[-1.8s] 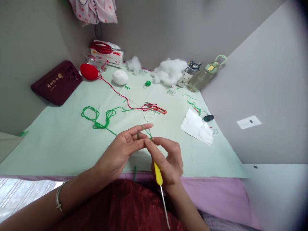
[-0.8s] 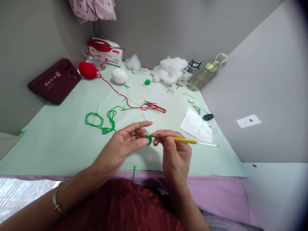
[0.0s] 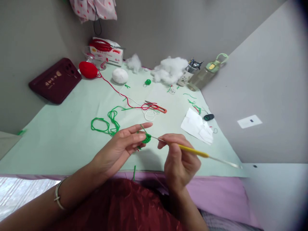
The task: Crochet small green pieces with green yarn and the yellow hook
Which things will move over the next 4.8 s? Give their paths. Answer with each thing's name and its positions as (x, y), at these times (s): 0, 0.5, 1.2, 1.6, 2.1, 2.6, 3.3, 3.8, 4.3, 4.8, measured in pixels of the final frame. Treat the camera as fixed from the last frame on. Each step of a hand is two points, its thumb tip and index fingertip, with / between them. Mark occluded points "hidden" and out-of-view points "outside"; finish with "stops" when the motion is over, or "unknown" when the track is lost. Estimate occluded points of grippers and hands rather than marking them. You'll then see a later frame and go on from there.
yellow crochet hook: (192, 151) (183, 153) (189, 147) (190, 153) (178, 157) (182, 136) (184, 153) (165, 166) (181, 137) (159, 171)
right hand: (169, 143)/(161, 139) (163, 144)/(157, 137) (168, 142)/(160, 139) (166, 142)/(158, 138) (160, 144)/(154, 138) (172, 134)/(162, 135) (163, 144)/(156, 139) (154, 145)/(149, 139) (169, 135)/(160, 135) (149, 149)/(144, 142)

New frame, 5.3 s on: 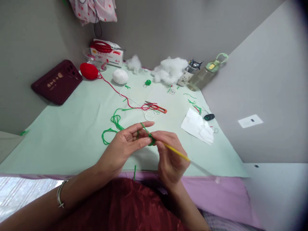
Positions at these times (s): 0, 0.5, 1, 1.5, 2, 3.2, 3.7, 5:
yellow crochet hook: (176, 152) (178, 144) (188, 148) (183, 157) (180, 144) (179, 132) (181, 139) (178, 149)
loose green yarn: (115, 125) (119, 125) (119, 124) (120, 124) (121, 126) (124, 128) stops
left hand: (154, 137)/(153, 123) (153, 139)/(153, 125) (149, 139)/(152, 126) (150, 140)/(151, 125) (151, 137)/(153, 125) (153, 142)/(159, 127) (154, 140)/(153, 123) (153, 137)/(152, 123)
right hand: (156, 142)/(150, 136) (162, 137)/(156, 135) (169, 143)/(160, 138) (160, 148)/(154, 143) (166, 137)/(157, 136) (173, 131)/(164, 135) (167, 135)/(158, 134) (158, 141)/(152, 137)

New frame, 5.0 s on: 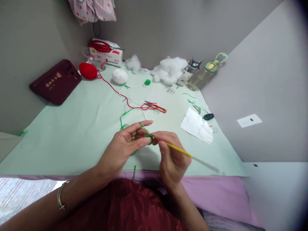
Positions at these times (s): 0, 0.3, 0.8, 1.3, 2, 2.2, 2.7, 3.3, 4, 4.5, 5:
yellow crochet hook: (178, 149) (188, 141) (182, 140) (182, 141) (190, 148) (180, 167) (164, 176) (179, 148) (184, 140) (180, 139) (178, 140)
loose green yarn: (124, 127) (135, 152) (137, 153) (135, 154) (133, 142) (132, 143) (136, 154) (129, 118) (130, 116) (130, 117) (134, 144)
right hand: (158, 141)/(151, 137) (171, 137)/(163, 135) (168, 136)/(162, 135) (164, 137)/(158, 136) (170, 144)/(160, 143) (160, 151)/(151, 147) (153, 150)/(149, 146) (158, 139)/(153, 135) (166, 135)/(160, 134) (165, 134)/(159, 134) (164, 136)/(157, 136)

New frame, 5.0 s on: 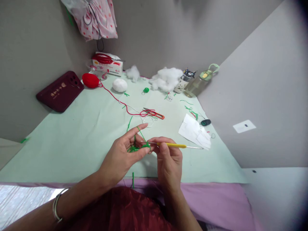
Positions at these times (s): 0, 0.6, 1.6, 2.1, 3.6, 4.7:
yellow crochet hook: (174, 146) (173, 145) (188, 152) (190, 155) (178, 143) (186, 164)
loose green yarn: (133, 150) (134, 149) (130, 125) (130, 126) (129, 161) (130, 161)
left hand: (151, 147)/(147, 124) (152, 147)/(148, 125) (152, 146)/(151, 128) (152, 148)/(152, 129) (148, 148)/(145, 125) (147, 145)/(145, 127)
right hand: (161, 142)/(155, 141) (163, 142)/(157, 142) (172, 148)/(163, 148) (173, 149)/(165, 150) (169, 142)/(161, 146) (166, 154)/(158, 151)

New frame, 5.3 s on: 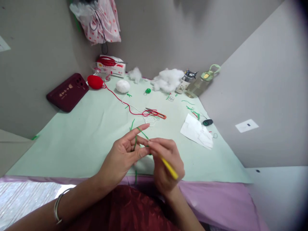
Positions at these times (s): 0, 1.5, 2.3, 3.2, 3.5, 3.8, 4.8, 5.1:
yellow crochet hook: (169, 168) (184, 143) (171, 154) (176, 145) (181, 144) (182, 159) (185, 149) (180, 156)
loose green yarn: (135, 144) (132, 163) (131, 162) (133, 162) (133, 162) (130, 155) (130, 167) (130, 167)
left hand: (152, 146)/(148, 124) (152, 147)/(150, 127) (149, 144)/(149, 131) (149, 143)/(149, 130) (149, 144)/(148, 129) (147, 144)/(147, 128) (152, 146)/(153, 131) (154, 147)/(153, 126)
right hand: (152, 151)/(148, 146) (171, 139)/(164, 141) (152, 145)/(155, 147) (161, 141)/(157, 141) (166, 142)/(159, 143) (161, 152)/(152, 149) (167, 146)/(162, 149) (160, 148)/(154, 148)

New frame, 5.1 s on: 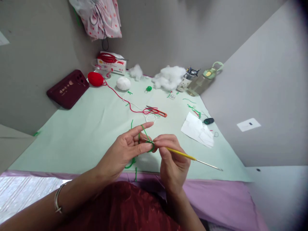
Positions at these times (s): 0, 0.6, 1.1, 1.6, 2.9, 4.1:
yellow crochet hook: (180, 153) (180, 149) (177, 148) (184, 144) (195, 150) (172, 160)
small green crochet piece: (152, 147) (149, 144) (147, 140) (145, 143) (144, 142) (147, 144)
loose green yarn: (130, 164) (131, 164) (132, 160) (132, 160) (132, 162) (135, 159)
left hand: (154, 144)/(154, 123) (153, 145)/(153, 127) (150, 138)/(146, 119) (148, 139)/(150, 129) (154, 134)/(156, 126) (153, 135)/(148, 119)
right hand: (161, 146)/(155, 145) (161, 142)/(155, 141) (159, 142)/(153, 138) (169, 140)/(165, 140) (170, 141)/(163, 138) (152, 144)/(147, 137)

